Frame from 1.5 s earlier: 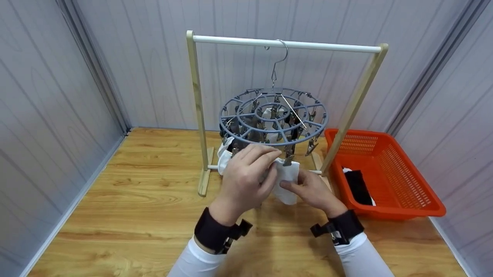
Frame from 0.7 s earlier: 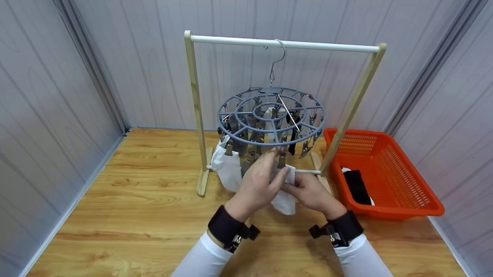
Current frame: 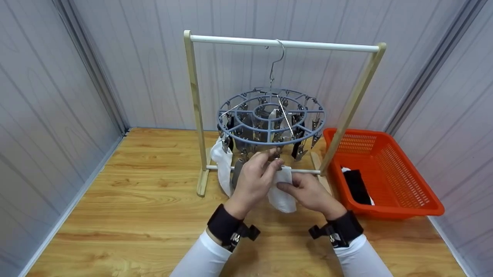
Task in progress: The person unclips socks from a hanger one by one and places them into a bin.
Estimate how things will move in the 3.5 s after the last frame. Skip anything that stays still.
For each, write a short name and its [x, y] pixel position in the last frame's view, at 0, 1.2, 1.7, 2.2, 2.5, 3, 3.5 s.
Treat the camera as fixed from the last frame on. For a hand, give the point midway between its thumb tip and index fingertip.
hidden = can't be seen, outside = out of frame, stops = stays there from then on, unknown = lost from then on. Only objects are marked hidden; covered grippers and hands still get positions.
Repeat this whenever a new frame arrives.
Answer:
white sock: [282, 191] [283, 193] [288, 194] [294, 191] [298, 189] [304, 184] [312, 181]
left hand: [277, 154] [280, 159] [279, 159] [279, 158] [278, 155] [265, 145] [260, 141]
right hand: [273, 181] [275, 181] [279, 183] [287, 181] [291, 177] [299, 174] [307, 171]

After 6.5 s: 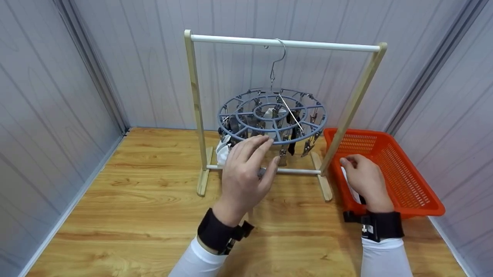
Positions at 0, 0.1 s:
white sock: [349, 183] [355, 195]

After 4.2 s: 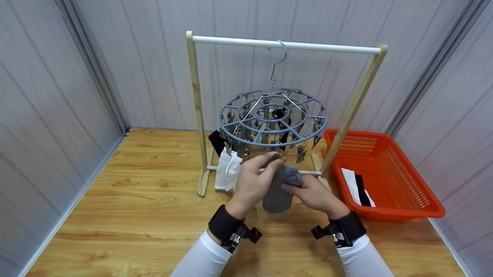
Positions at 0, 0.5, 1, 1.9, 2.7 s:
gray sock: [280, 189] [282, 191] [283, 191] [289, 188] [299, 181]
left hand: [281, 157] [281, 156] [280, 156] [278, 154] [266, 146]
right hand: [276, 184] [279, 184] [279, 186] [287, 180] [298, 174]

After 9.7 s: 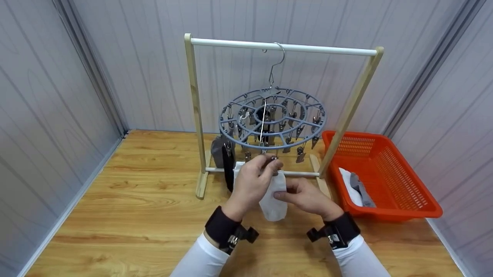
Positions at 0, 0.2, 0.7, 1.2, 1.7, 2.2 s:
white sock: [273, 197] [274, 197] [278, 202] [279, 202] [283, 199] [288, 193]
left hand: [277, 159] [279, 160] [279, 163] [278, 162] [275, 159] [260, 148]
right hand: [269, 191] [269, 189] [271, 190] [271, 191] [276, 188] [285, 183]

